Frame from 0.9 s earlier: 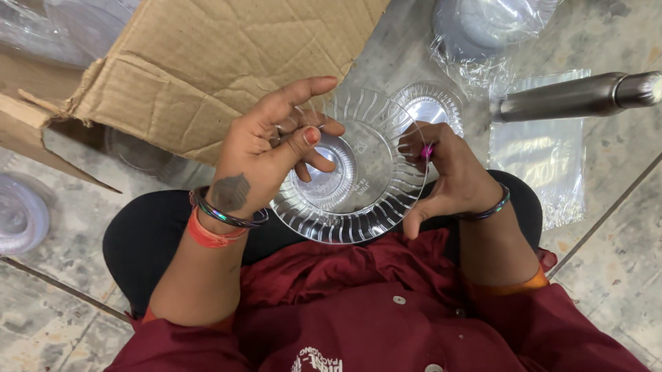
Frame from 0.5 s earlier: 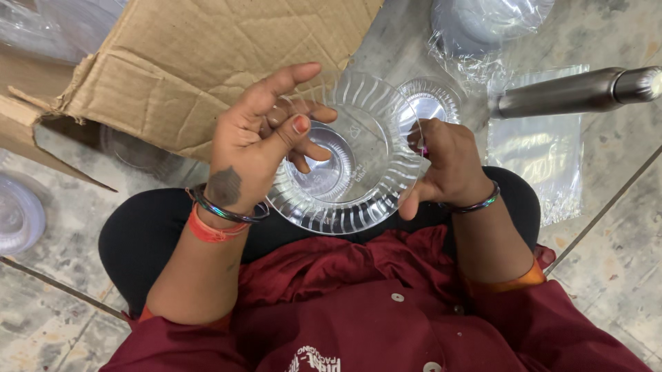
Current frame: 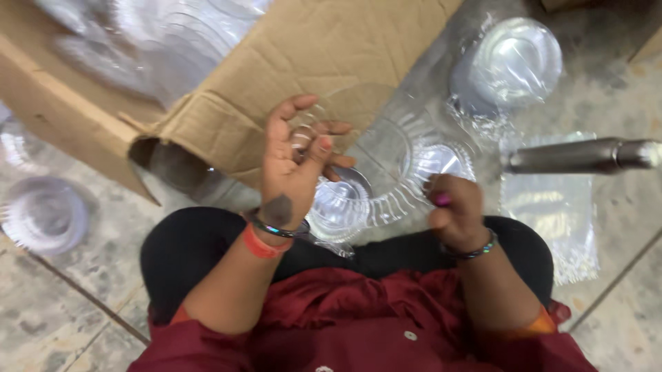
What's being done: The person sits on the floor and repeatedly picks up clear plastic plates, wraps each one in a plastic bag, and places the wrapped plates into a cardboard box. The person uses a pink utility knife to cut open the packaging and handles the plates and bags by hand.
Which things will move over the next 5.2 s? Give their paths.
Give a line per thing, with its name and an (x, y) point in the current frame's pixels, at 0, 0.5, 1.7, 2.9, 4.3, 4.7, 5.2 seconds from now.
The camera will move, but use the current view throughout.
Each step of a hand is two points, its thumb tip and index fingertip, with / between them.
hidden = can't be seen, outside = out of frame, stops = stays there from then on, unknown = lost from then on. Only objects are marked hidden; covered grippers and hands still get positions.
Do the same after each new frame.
clear plastic plate: (367, 157) (410, 169) (377, 175) (369, 188) (330, 118) (345, 119) (368, 131)
pink utility knife: (442, 198) (485, 181) (471, 183) (440, 194) (377, 223) (411, 164) (398, 164)
left hand: (329, 136)/(313, 98) (379, 176)/(361, 122) (340, 152)/(334, 113) (339, 154)/(341, 119) (296, 118)/(274, 89) (326, 111)/(325, 83) (344, 120)/(345, 89)
right hand: (436, 219)/(435, 191) (461, 163)/(481, 134) (480, 205)/(464, 150) (422, 252)/(436, 184) (367, 233)/(372, 217) (404, 173)/(405, 161) (397, 177)/(397, 163)

